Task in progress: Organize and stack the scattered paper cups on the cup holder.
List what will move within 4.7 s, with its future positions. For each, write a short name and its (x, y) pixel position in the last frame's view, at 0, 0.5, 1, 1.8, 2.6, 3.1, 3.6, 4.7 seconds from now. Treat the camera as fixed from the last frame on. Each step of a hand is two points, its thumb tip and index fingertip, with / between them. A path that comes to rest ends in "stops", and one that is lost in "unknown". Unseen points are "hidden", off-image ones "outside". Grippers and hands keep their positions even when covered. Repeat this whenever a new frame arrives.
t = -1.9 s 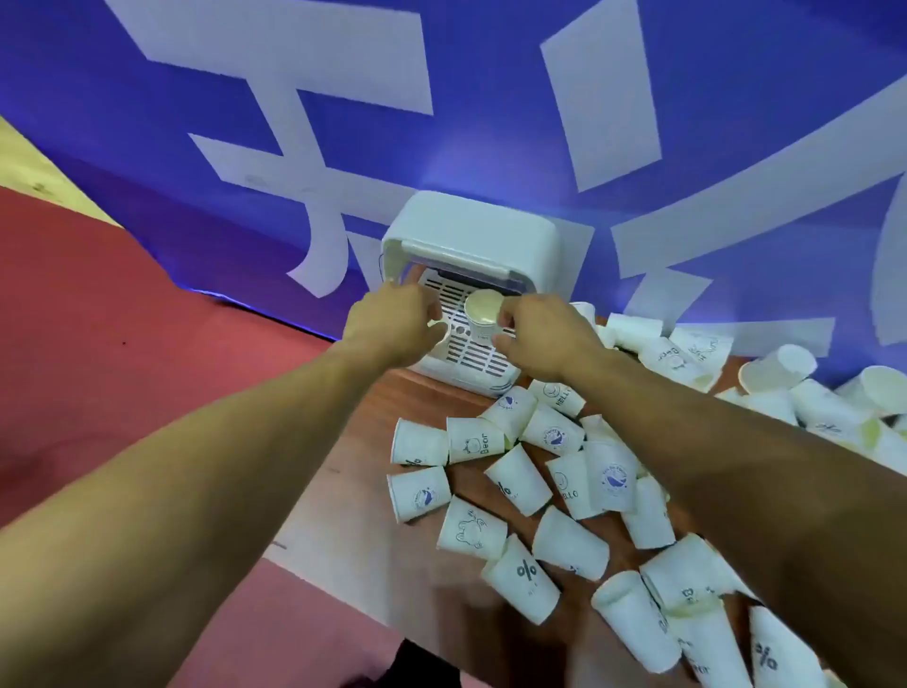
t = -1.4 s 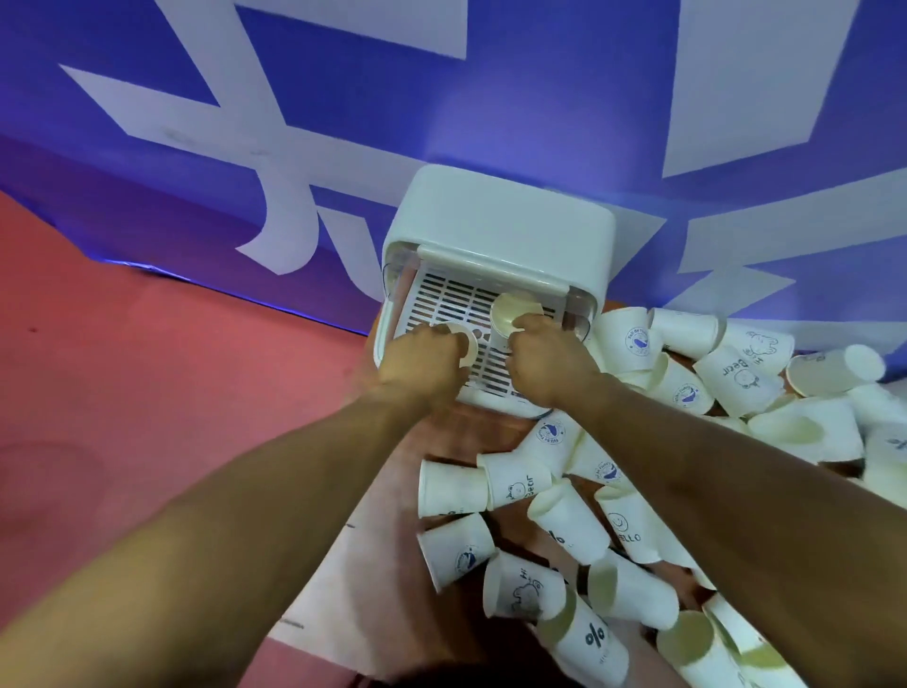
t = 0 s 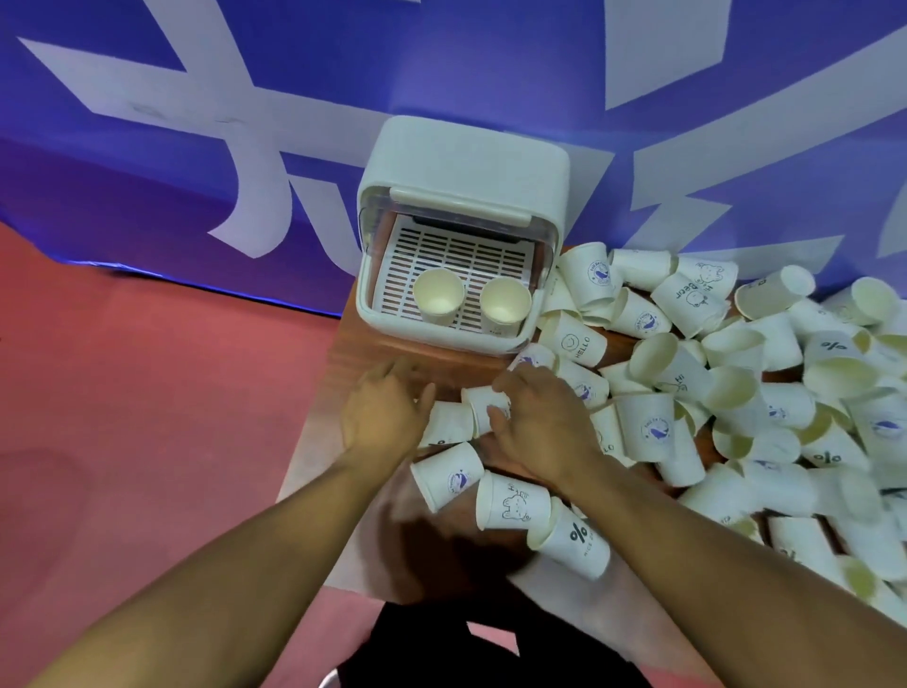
paper cup with percent sign: (448, 423) (440, 424) (403, 372) (428, 261) (438, 293) (442, 296) (442, 296) hidden
paper cup with blue logo: (448, 475) (441, 467) (427, 434) (510, 290) (506, 302) stops
paper cup with Bear print: (483, 409) (483, 409) (483, 409) (483, 409) (483, 409) (483, 409) (501, 409) (440, 273)
paper cup with cartoon animal: (513, 504) (513, 504) (513, 504) (513, 504) (513, 504) (513, 504) (497, 493) (536, 293)
left hand: (428, 384)/(418, 372) (424, 431)/(413, 402) (389, 380)/(379, 379) (433, 290)/(435, 280) (437, 319)/(450, 308) (466, 331)/(460, 319) (502, 413)/(501, 387) (441, 290)/(441, 294)
right hand: (495, 414)/(500, 395) (452, 523)/(443, 512) (453, 441)/(446, 429) (511, 312)/(512, 318) (504, 316)/(498, 325) (522, 355)/(520, 341) (509, 504)/(483, 481) (531, 323)/(536, 317)

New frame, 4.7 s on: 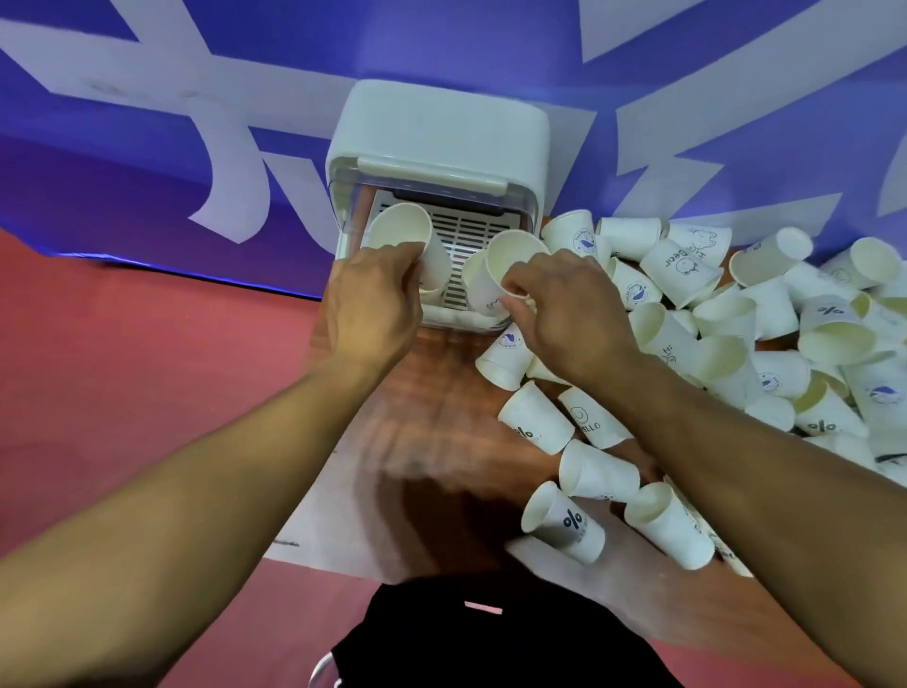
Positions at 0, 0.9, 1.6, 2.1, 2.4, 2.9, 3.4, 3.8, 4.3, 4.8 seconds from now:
paper cup with Bear print: (408, 245) (424, 258) (438, 267) (438, 267) (438, 267) (438, 267) (438, 267) hidden hidden hidden
paper cup with cartoon animal: (514, 264) (490, 277) (483, 279) (483, 279) (483, 279) (483, 279) hidden hidden hidden hidden
paper cup with blue logo: (507, 355) (507, 355) (507, 355) (513, 348) (511, 331) (439, 234) (409, 239) (419, 250) (429, 265) (440, 267)
paper cup with percent sign: (536, 418) (536, 418) (536, 418) (531, 412) (531, 393) (536, 258) (492, 261) (486, 277) (484, 272) (492, 276)
left hand: (412, 264)/(413, 269) (430, 285)/(427, 293) (520, 372)/(519, 338) (520, 392)/(525, 372) (510, 362)/(508, 359) (448, 268)/(445, 243) (409, 275)/(420, 257) (413, 279)/(429, 264) (433, 307)/(443, 288) (594, 381)/(590, 351)
right hand: (506, 295)/(512, 289) (483, 291)/(481, 300) (537, 421)/(531, 379) (536, 432)/(525, 396) (533, 419)/(534, 397) (537, 295)/(533, 285) (493, 293)/(491, 293) (476, 305)/(479, 312) (473, 305)/(478, 293) (680, 363)/(663, 314)

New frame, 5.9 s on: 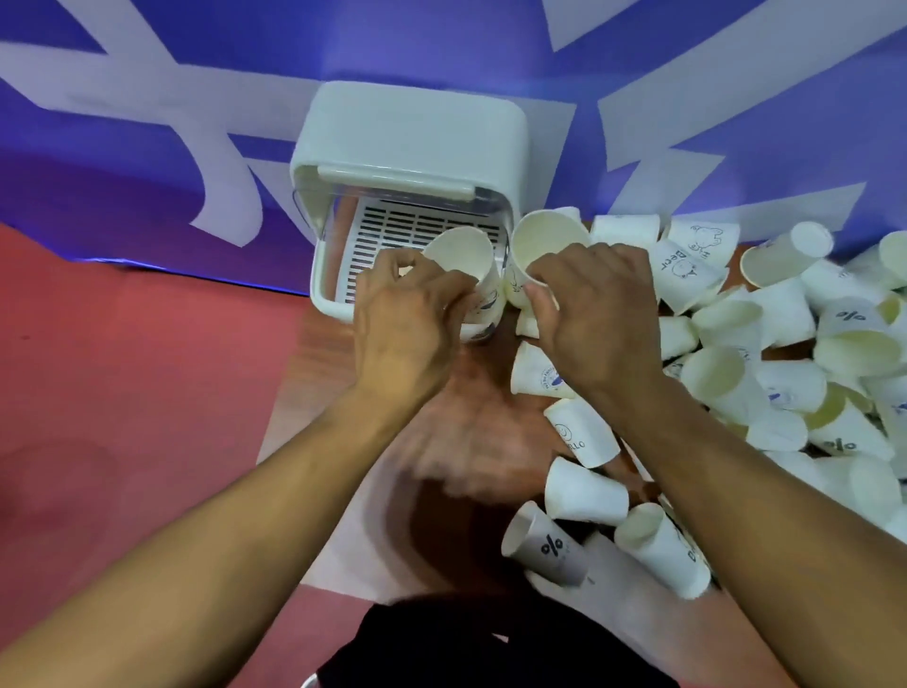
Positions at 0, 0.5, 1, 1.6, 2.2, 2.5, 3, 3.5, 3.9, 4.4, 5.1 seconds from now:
paper cup with blue logo: (463, 264) (371, 241) (391, 240) (402, 272) (407, 286) (407, 286) hidden hidden hidden hidden hidden
white printed paper cup: (546, 250) (461, 269) (461, 282) (466, 283) (466, 283) (466, 283) (466, 283) hidden hidden hidden hidden
paper cup with percent sign: (544, 543) (544, 543) (544, 543) (544, 543) (555, 550) (542, 533) (428, 301) (383, 248) (396, 262) (402, 268) (402, 268)
white paper cup: (585, 492) (585, 492) (585, 492) (585, 492) (568, 490) (566, 486) (534, 305) (467, 280) stops
left hand: (469, 290)/(467, 294) (394, 265)/(396, 265) (406, 264)/(408, 268) (412, 314)/(418, 292) (555, 542)/(538, 501) (531, 524)/(529, 496) (424, 318)/(422, 312) (386, 273)/(388, 266) (396, 289)/(404, 278) (448, 288)/(452, 270) (569, 239)/(568, 204)
right hand: (537, 278)/(542, 276) (468, 305)/(466, 305) (476, 321)/(468, 320) (494, 325)/(490, 299) (598, 534)/(562, 481) (593, 527)/(569, 498) (535, 334)/(537, 336) (457, 301)/(465, 317) (452, 302)/(451, 314) (525, 286)/(526, 265) (682, 274)/(720, 269)

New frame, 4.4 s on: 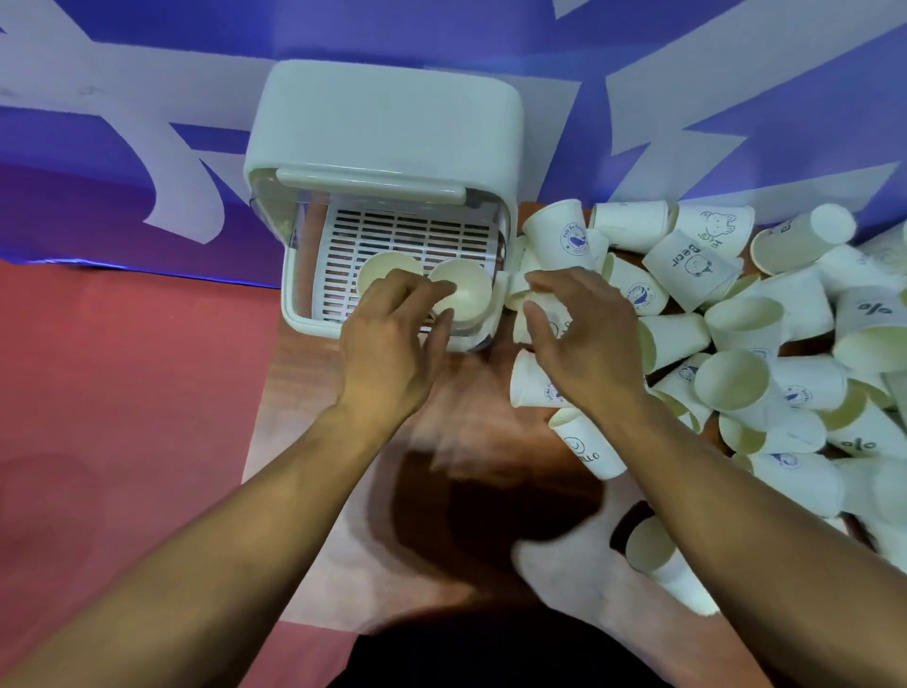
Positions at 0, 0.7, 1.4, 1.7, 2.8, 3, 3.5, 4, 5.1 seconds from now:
paper cup with blue logo: (560, 236) (578, 227) (506, 242) (366, 256) (382, 277) (384, 284) (391, 290) stops
paper cup with Bear print: (692, 268) (691, 262) (613, 268) (502, 270) (455, 290) (454, 291) (454, 295) (454, 295) hidden
paper cup with blue logo: (539, 382) (539, 382) (539, 382) (539, 382) (539, 382) (539, 382) (539, 382) (547, 389) (340, 247)
paper cup with HELLO smiley: (541, 319) (541, 319) (541, 319) (541, 319) (541, 319) (541, 319) (535, 330) (535, 351) (452, 293)
left hand: (443, 309)/(446, 288) (574, 237)/(572, 197) (529, 269)/(521, 271) (388, 280)/(396, 279) (400, 304)/(400, 319) (403, 337)/(408, 324) (523, 386)/(513, 373) (529, 387)/(531, 380) (345, 283)/(350, 270)
right hand: (531, 302)/(531, 277) (700, 274)/(741, 266) (616, 293)/(644, 256) (505, 306)/(504, 267) (459, 333)/(436, 299) (459, 332)/(438, 302) (569, 348)/(549, 299) (550, 336)/(532, 316) (472, 341)/(455, 334)

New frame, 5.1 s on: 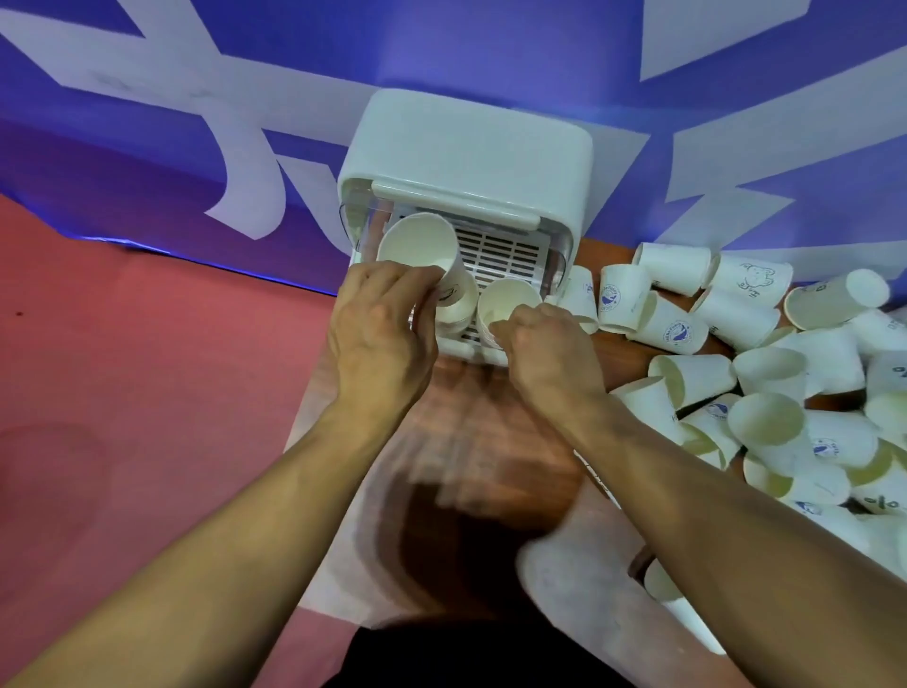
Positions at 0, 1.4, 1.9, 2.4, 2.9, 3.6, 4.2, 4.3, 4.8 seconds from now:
paper cup with blue logo: (424, 255) (442, 297) (442, 297) (442, 297) hidden hidden hidden hidden hidden
paper cup with HELLO smiley: hidden (623, 472) (620, 452) (598, 420) (448, 291) (432, 263) (446, 287) (444, 289) (454, 298)
white paper cup: (648, 406) (648, 406) (643, 412) (649, 389) (566, 279) (511, 309) stops
paper cup with HELLO smiley: (696, 481) (696, 481) (696, 481) (696, 481) (696, 481) (696, 481) (696, 481) (696, 481) (620, 556)
left hand: (427, 287)/(432, 276) (618, 460)/(613, 424) (613, 448)/(607, 419) (602, 429)/(592, 402) (468, 334)/(468, 319) (436, 297)/(441, 292) (459, 312)/(446, 331) (460, 311)/(451, 309) (608, 517)/(599, 478)
right hand: (521, 355)/(507, 348) (706, 476)/(719, 441) (677, 429)/(668, 380) (671, 413)/(659, 395) (573, 330)/(570, 321) (492, 333)/(492, 337) (491, 323)/(495, 328) (488, 327)/(496, 317) (725, 468)/(730, 444)

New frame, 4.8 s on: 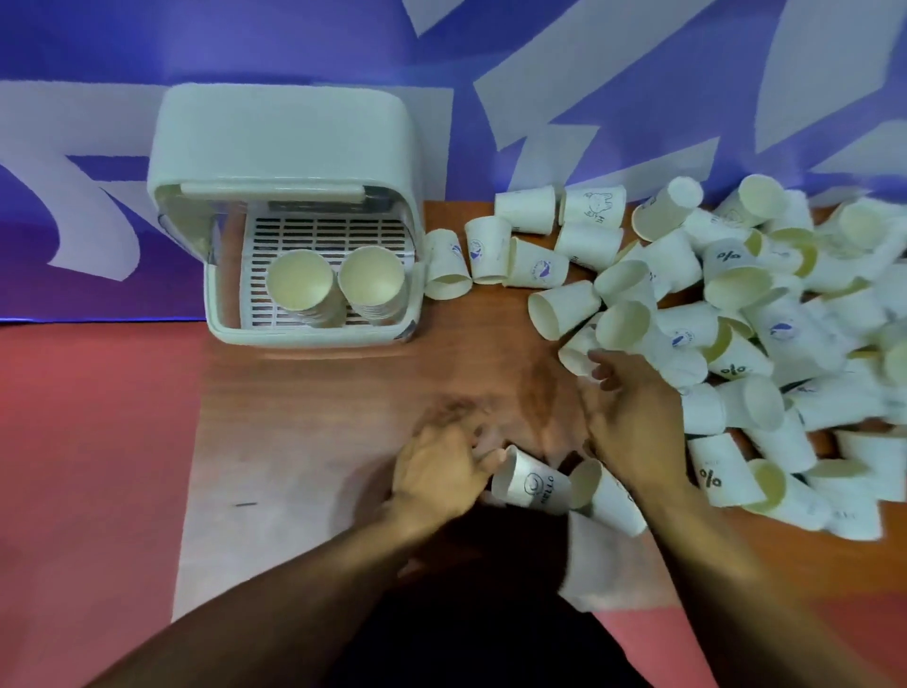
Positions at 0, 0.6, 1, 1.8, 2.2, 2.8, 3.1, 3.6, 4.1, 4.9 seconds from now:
paper cup with HELLO smiley: (531, 482) (550, 466) (533, 424) (278, 271) (232, 247) (296, 282) (300, 277) (307, 284) stops
white printed paper cup: (608, 496) (591, 493) (568, 481) (388, 265) (376, 268) (378, 278) stops
paper cup with Bear print: (644, 448) (644, 448) (644, 448) (644, 448) (644, 448) (644, 448) (644, 448) (644, 448) (654, 449) (620, 445)
paper cup with HELLO smiley: (679, 495) (679, 495) (679, 495) (679, 495) (679, 495) (679, 495) (679, 495) (679, 495) (684, 491) (645, 483)
left hand: (506, 450)/(493, 418) (543, 459)/(536, 423) (530, 430)/(509, 393) (292, 296)/(294, 288) (258, 275)/(262, 270) (303, 316)/(310, 326) (318, 298)/(317, 314) (468, 384)/(466, 355) (646, 469)/(648, 438) (631, 438)/(633, 419)
right hand: (584, 375)/(588, 354) (630, 493)/(626, 451) (597, 493)/(578, 472) (391, 300)/(383, 294) (376, 299)/(375, 304) (365, 302)/(371, 309) (372, 304)/(370, 302) (530, 455)/(532, 418) (684, 528)/(701, 496) (668, 513)/(671, 500)

